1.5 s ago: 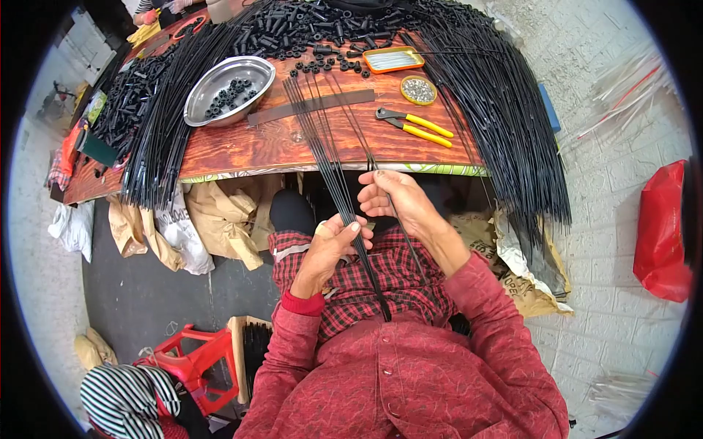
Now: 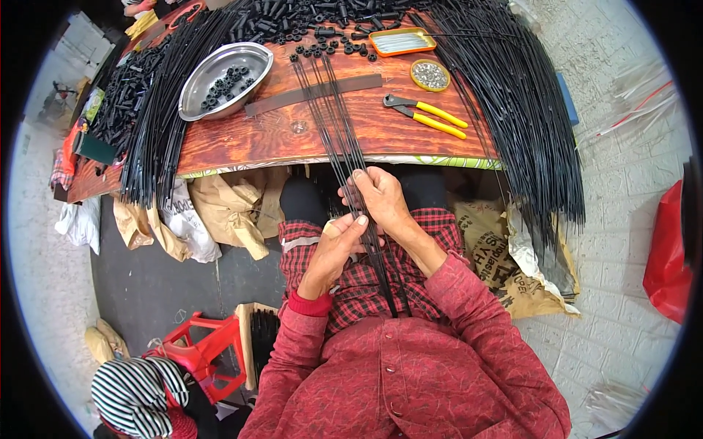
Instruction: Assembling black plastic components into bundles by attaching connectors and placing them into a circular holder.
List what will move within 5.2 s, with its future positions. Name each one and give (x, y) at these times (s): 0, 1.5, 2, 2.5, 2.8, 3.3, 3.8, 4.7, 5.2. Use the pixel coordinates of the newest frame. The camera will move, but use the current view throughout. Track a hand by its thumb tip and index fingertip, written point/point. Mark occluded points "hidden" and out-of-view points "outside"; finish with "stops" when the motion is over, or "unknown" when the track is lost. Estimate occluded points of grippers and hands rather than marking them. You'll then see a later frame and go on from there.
left hand: (364, 216)/(376, 222) (367, 218)/(381, 224) (365, 216)/(379, 227) (361, 213)/(372, 219) (357, 209)/(360, 212) (358, 209)/(360, 213) (359, 208)/(358, 214) (363, 206)/(366, 206) (361, 205)/(365, 206)

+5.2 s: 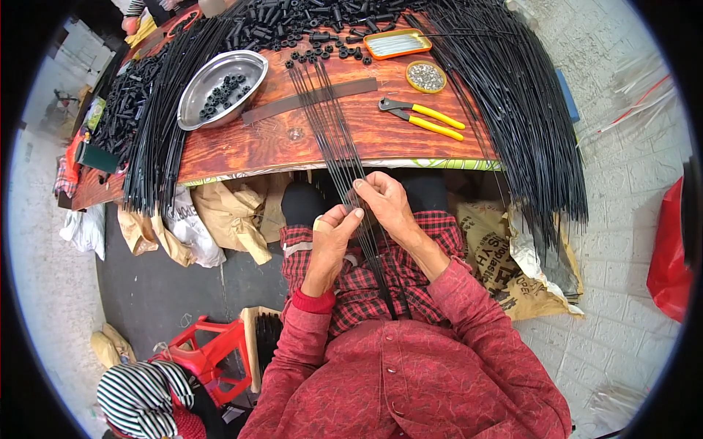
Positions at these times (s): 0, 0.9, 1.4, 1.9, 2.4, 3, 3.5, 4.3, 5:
bundle of black umbrella ribs: (350, 192) (348, 193) (347, 191) (350, 189) (346, 187) (356, 180) (333, 165) (358, 182) (396, 164)
single black umbrella rib: (380, 219) (377, 215) (374, 188) (527, 94) (514, 99) (496, 105) stops
left hand: (359, 210)/(364, 211) (367, 212)/(372, 206) (367, 211)/(372, 204) (359, 196)/(370, 193) (349, 174)/(361, 168) (326, 179)/(332, 174) (339, 165)/(347, 137) (368, 180)/(374, 143) (371, 227)/(380, 224)
right hand: (358, 181)/(362, 193) (360, 182)/(359, 193) (382, 172)/(372, 181) (530, 77)/(528, 85) (459, 124)/(457, 120) (358, 183)/(348, 196) (342, 186)/(333, 201) (363, 177)/(337, 193) (408, 161)/(379, 187)

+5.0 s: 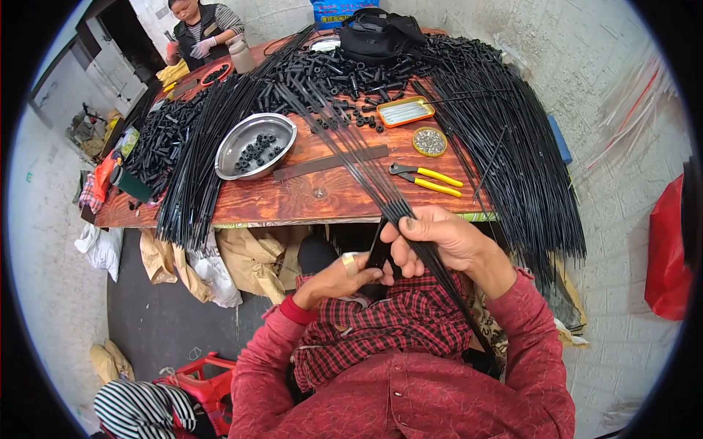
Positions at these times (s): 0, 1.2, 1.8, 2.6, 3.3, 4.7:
bundle of black umbrella ribs: (401, 219) (339, 182) (327, 192) (344, 215) (345, 204) (342, 186)
left hand: (381, 273)/(389, 270) (335, 196)/(348, 160) (342, 180)/(345, 186) (362, 228)/(376, 195) (362, 226)/(374, 194) (346, 194)/(350, 176)
right hand: (407, 217)/(386, 237) (338, 191)/(329, 202) (343, 223)/(338, 228) (356, 242)/(355, 237) (360, 229)/(353, 190) (344, 218)/(344, 200)

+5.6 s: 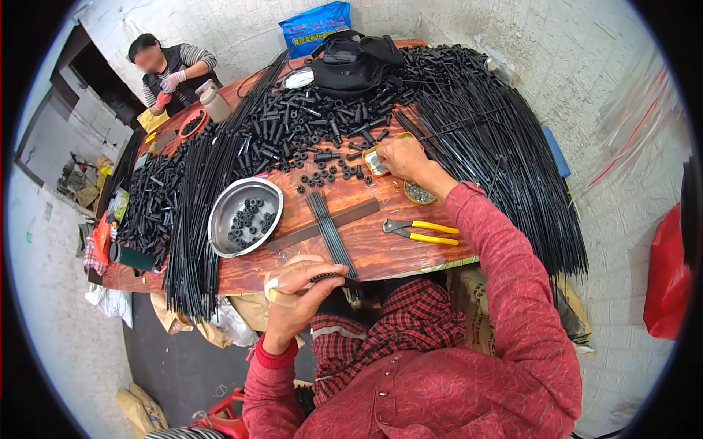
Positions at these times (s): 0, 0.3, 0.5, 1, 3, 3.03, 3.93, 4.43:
bundle of black umbrella ribs: (342, 261) (336, 260) (332, 259) (330, 264) (328, 269) (328, 268) (327, 262) (334, 240)
thin silver wire: hidden hidden (377, 150) (352, 259) (340, 277) (339, 276) hidden hidden
left hand: (337, 281)/(338, 268) (340, 280)/(339, 266) (342, 276)/(341, 262) (345, 272)/(341, 260) (350, 285)/(345, 269) (349, 283)/(345, 267) (348, 281)/(345, 265) (368, 284)/(363, 261)
right hand: (384, 160)/(385, 158) (385, 159)/(386, 156) (379, 148)/(381, 145) (363, 259)/(350, 254) (355, 279)/(344, 268) (354, 277)/(342, 266) (335, 283)/(317, 268) (333, 286)/(326, 276)

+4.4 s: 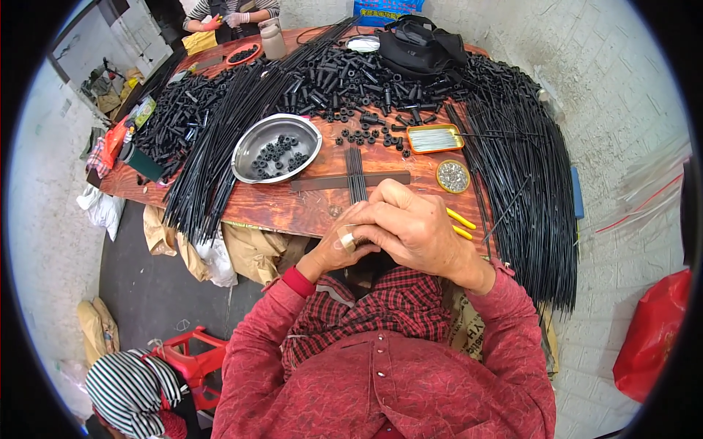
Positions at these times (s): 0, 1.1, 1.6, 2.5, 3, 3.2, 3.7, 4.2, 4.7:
bundle of black umbrella ribs: (359, 198) (352, 183) (353, 179) (356, 234) stops
thin silver wire: hidden hidden hidden (338, 295) (332, 315) (335, 314) (352, 317) (339, 345) (333, 341)
left hand: (378, 251)/(381, 226) (369, 229)/(370, 196) (366, 224)/(368, 193) (367, 237)/(373, 197) (370, 248)/(371, 200) (373, 250)/(372, 199) (369, 244)/(372, 200) (368, 243)/(371, 203) (350, 227)/(366, 200)
right hand: (362, 231)/(360, 219) (336, 231)/(341, 215) (325, 249)/(336, 220) (345, 156)/(358, 156) (352, 149)/(357, 154) (347, 151)/(349, 151) (350, 151)/(352, 151) (353, 147)/(356, 153) (350, 149)/(348, 149)

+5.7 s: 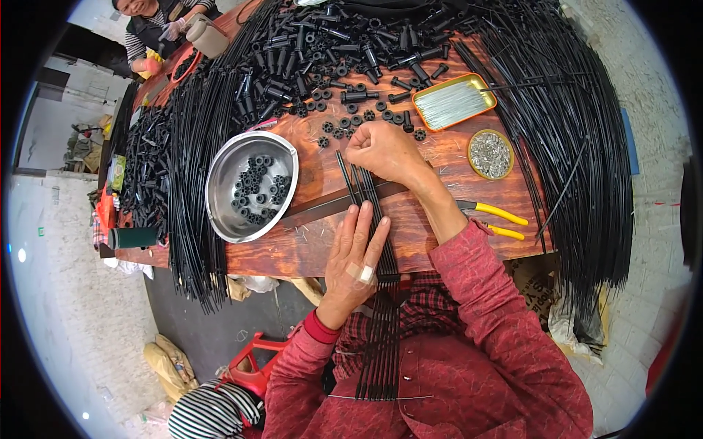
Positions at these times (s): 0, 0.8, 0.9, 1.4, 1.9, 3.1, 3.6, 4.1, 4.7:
thin silver wire: (381, 398) (387, 398) (386, 396) (383, 387) (328, 381) (356, 320) (344, 334) (345, 379) (350, 385)
thin silver wire: hidden hidden hidden hidden hidden (432, 104) (373, 96) (351, 146) (353, 146)
left hand: (393, 258)/(385, 218) (377, 255)/(384, 218) (376, 254)/(384, 218) (383, 256)/(390, 221) (392, 273)/(377, 220) (398, 273)/(379, 218) (395, 272)/(378, 218) (360, 253)/(377, 219) (355, 254)/(379, 219)
right hand: (349, 154)/(357, 153) (345, 151)/(346, 146) (346, 150)/(349, 144) (343, 135)/(344, 134) (334, 141)/(335, 141) (440, 105)/(442, 102) (377, 93)/(376, 90) (358, 144)/(359, 142) (362, 143)/(361, 141)

